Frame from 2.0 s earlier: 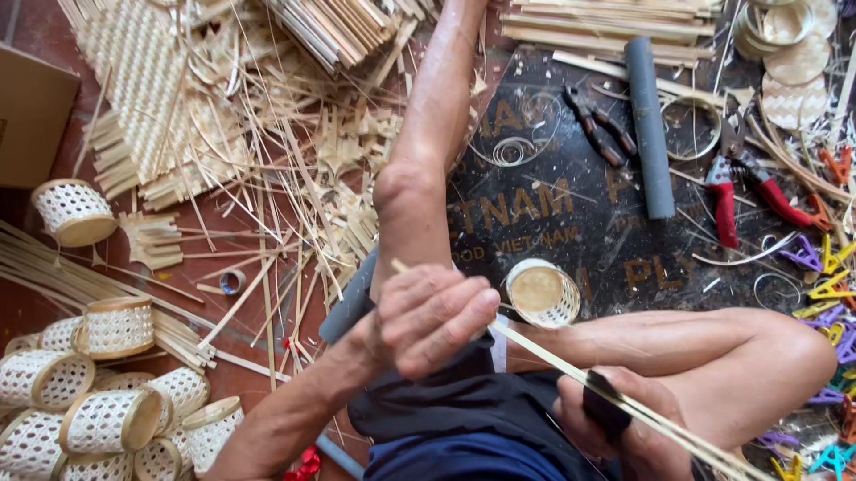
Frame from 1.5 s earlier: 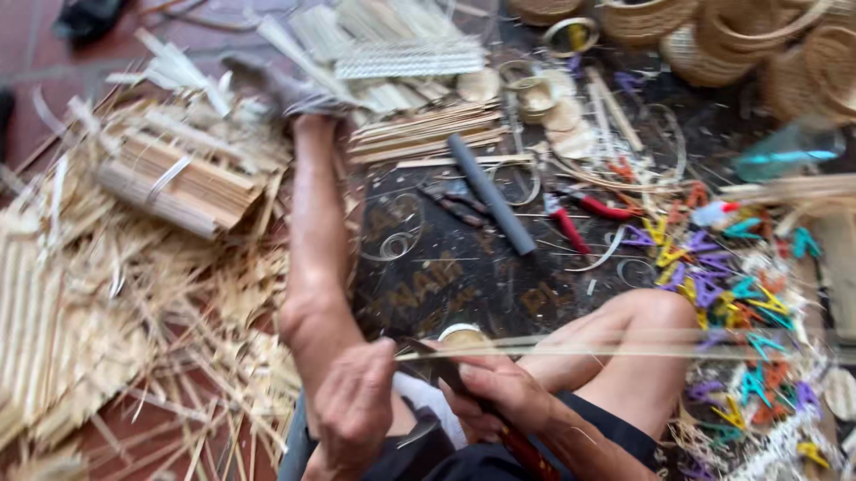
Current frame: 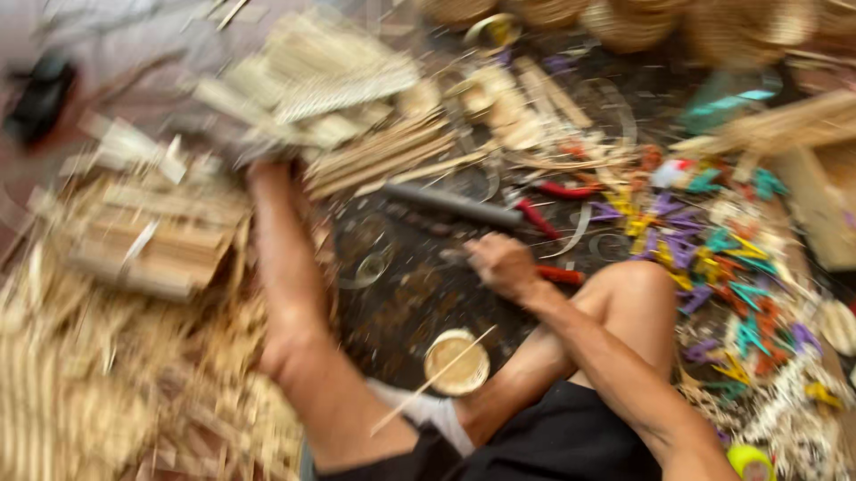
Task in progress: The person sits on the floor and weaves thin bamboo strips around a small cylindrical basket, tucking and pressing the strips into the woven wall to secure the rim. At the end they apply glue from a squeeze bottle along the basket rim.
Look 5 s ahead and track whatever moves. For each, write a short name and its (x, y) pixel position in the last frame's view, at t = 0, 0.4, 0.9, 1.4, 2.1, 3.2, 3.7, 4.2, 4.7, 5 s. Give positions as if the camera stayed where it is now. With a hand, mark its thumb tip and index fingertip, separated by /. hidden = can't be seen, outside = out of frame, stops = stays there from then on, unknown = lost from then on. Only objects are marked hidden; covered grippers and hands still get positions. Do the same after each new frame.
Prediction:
knife with red handle: (522, 267) (463, 264) (467, 256) stops
wide gray plastic pipe: (302, 464) (302, 464) (302, 464) (302, 464) (302, 464) (304, 446) (292, 376) (398, 354) (371, 276) (414, 351)
flexible bamboo rim strip: hidden hidden hidden outside (504, 228) (453, 264) (417, 318) (508, 274) (391, 215) (439, 328)
left hand: (266, 193)/(264, 202) outside outside outside (443, 327)/(438, 326) (313, 439)/(287, 431) (287, 411)/(302, 345) (385, 383)/(415, 338) (359, 233)/(380, 221) (398, 353)/(441, 319)
right hand: (461, 249)/(456, 236) (455, 233)/(454, 223) (432, 224)/(430, 218) (397, 213)/(405, 218) (487, 268)/(476, 276) (487, 252)/(475, 262) (476, 287)/(463, 295) (530, 203)/(527, 231) (437, 192)/(418, 201) (421, 222)/(404, 223)

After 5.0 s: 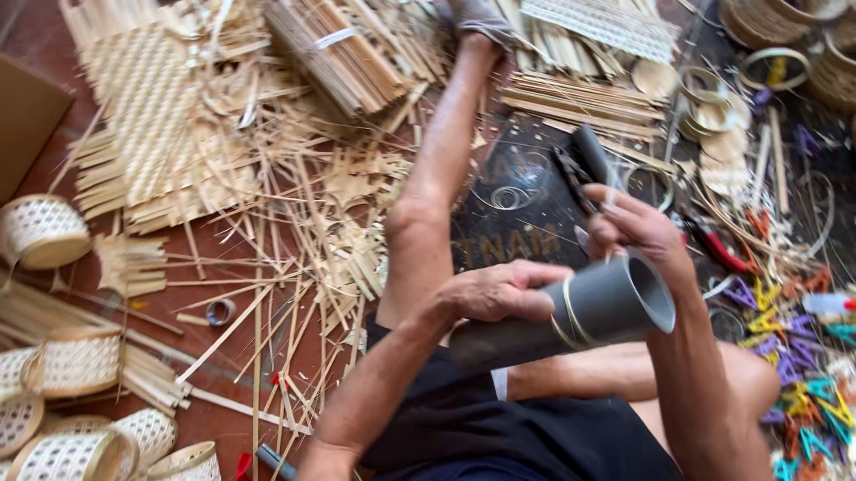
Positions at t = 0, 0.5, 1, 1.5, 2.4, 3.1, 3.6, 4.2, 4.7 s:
wide gray plastic pipe: (562, 314) (536, 267) (523, 271) (517, 324) (508, 392) (397, 277) (362, 354) (320, 319) (320, 319)
flexible bamboo rim strip: (572, 307) (555, 233) (564, 246) (539, 286) (508, 400) (402, 254) (468, 239) (546, 287) (626, 289)
left hand: (548, 306)/(579, 301) (525, 236)/(562, 226) (555, 271)/(547, 207) (506, 282)/(542, 276) (478, 350)/(519, 380) (374, 246)/(394, 247) (357, 341)/(381, 301) (409, 231)/(419, 223) (609, 196)/(624, 199)
right hand: (617, 209)/(595, 199) (649, 223)/(624, 211) (585, 263)/(586, 252) (596, 290)/(595, 295) (597, 448)/(522, 367) (445, 276)/(449, 262) (507, 227)/(502, 228) (600, 273)/(591, 273) (707, 287)/(689, 284)

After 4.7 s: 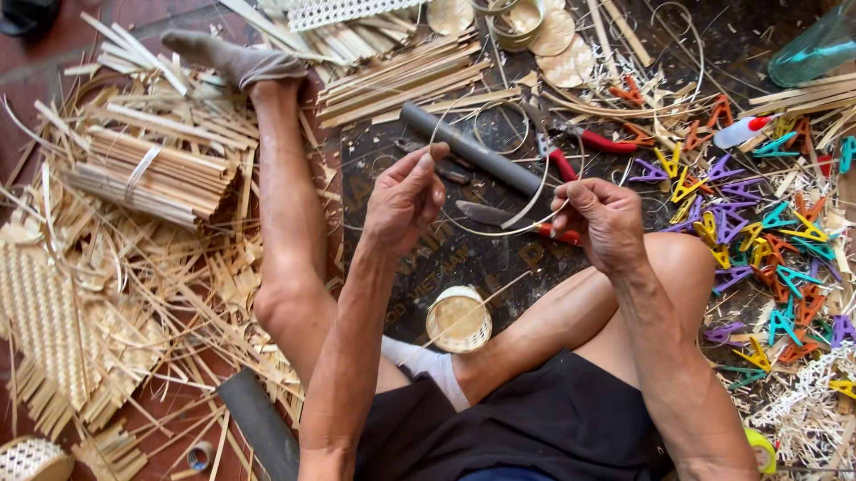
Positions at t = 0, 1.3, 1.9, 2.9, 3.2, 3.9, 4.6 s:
knife with red handle: (522, 223) (522, 223) (522, 223) (522, 223) (522, 223) (531, 340) (530, 369)
red-handled pruning shears: (564, 144) (603, 136) (566, 172) (574, 162) stops
flexible bamboo rim strip: (502, 230) (623, 50) (584, 36) (527, 262) (433, 209) (446, 312) (479, 337)
left hand: (426, 157)/(446, 148) (627, 48)/(621, 49) (581, 45)/(580, 41) (422, 286)/(418, 274) (406, 273)/(412, 272) (431, 285)/(439, 281) (455, 331)/(463, 339)
right hand: (575, 182)/(562, 187) (591, 154)/(611, 104) (576, 179)/(591, 144) (500, 240)/(493, 239) (468, 208)/(469, 201) (478, 301)/(454, 251) (491, 337)/(472, 310)

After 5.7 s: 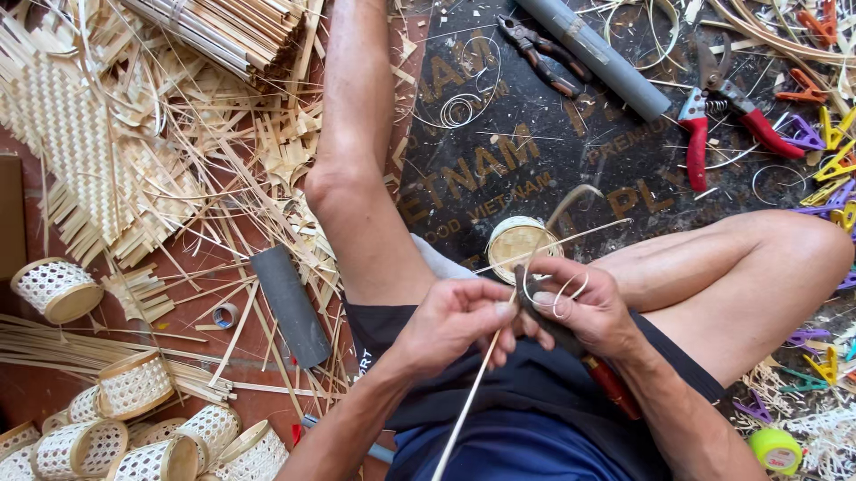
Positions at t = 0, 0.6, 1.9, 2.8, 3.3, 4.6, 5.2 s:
knife with red handle: (578, 347) (560, 324) hidden (549, 243) hidden (625, 140) (625, 140)
flexible bamboo rim strip: (488, 354) (456, 338) (299, 126) (366, 234) (394, 300) hidden hidden
thin bamboo binding strip: (548, 246) (548, 246) (548, 246) (548, 246) (548, 246) hidden (524, 231)
left hand: (509, 309)/(524, 310) (471, 285)/(486, 289) (173, 157)/(182, 164) (445, 178)/(469, 173) (442, 179)/(445, 170) (386, 192)/(390, 182) (495, 224)/(500, 216)
right hand: (545, 300)/(524, 266) (505, 280)/(481, 257) (561, 177)/(549, 112) (534, 174)/(504, 149) (466, 128)/(467, 109) (627, 142)/(621, 140) (565, 241)/(547, 230)

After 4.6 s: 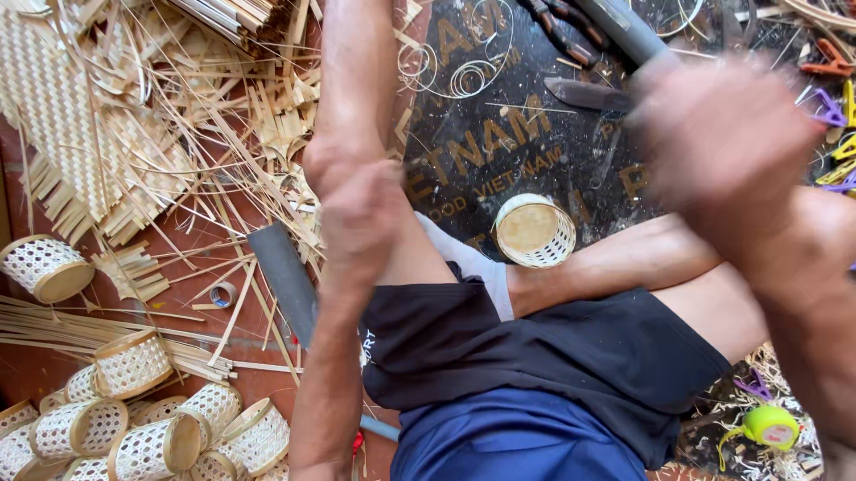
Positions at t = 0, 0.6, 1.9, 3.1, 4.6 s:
small woven bamboo basket: (534, 231) (535, 234) (542, 246) (517, 252) (537, 256)
thin bamboo binding strip: hidden (539, 204) (542, 215) (502, 221) (521, 223)
left hand: (396, 166)/(401, 154) (507, 201)/(512, 193) (524, 223)/(532, 220) (498, 235)/(495, 233) (516, 228)/(514, 223)
right hand: (663, 111)/(657, 108) (581, 219)/(563, 207) (576, 228)/(559, 215) (502, 223)/(499, 215) (521, 221)/(522, 212)

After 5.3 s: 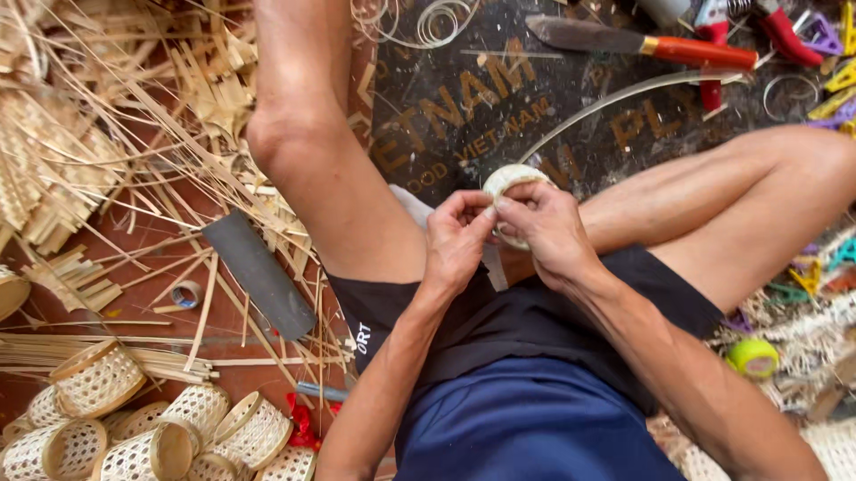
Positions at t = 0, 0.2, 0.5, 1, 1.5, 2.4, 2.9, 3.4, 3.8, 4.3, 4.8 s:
small woven bamboo basket: (518, 200) (517, 203) (513, 202) (514, 202) (526, 205) (522, 209) (527, 207) (526, 206) (522, 205) (526, 204) (535, 208)
thin bamboo binding strip: (602, 104) (607, 92) (589, 84) (574, 82) (641, 129) (640, 197) (576, 114) (598, 106) (574, 102) (586, 85) (515, 206)
left hand: (494, 207)/(494, 198) (496, 213)/(498, 204) (497, 211)/(499, 202) (498, 214)/(496, 205) (500, 216)/(496, 205) (505, 214)/(495, 204) (504, 226)/(493, 219) (507, 236)/(501, 226) (511, 233)/(505, 225) (514, 228)/(501, 220) (518, 218)/(508, 211)
right hand: (494, 195)/(494, 194) (490, 193)/(496, 192) (479, 184)/(483, 184) (485, 193)/(486, 191) (509, 181)/(515, 172) (509, 192)/(524, 186) (506, 217)/(506, 210) (488, 203)/(491, 200) (483, 197)/(486, 195) (518, 197)/(513, 180) (526, 199)/(528, 190)

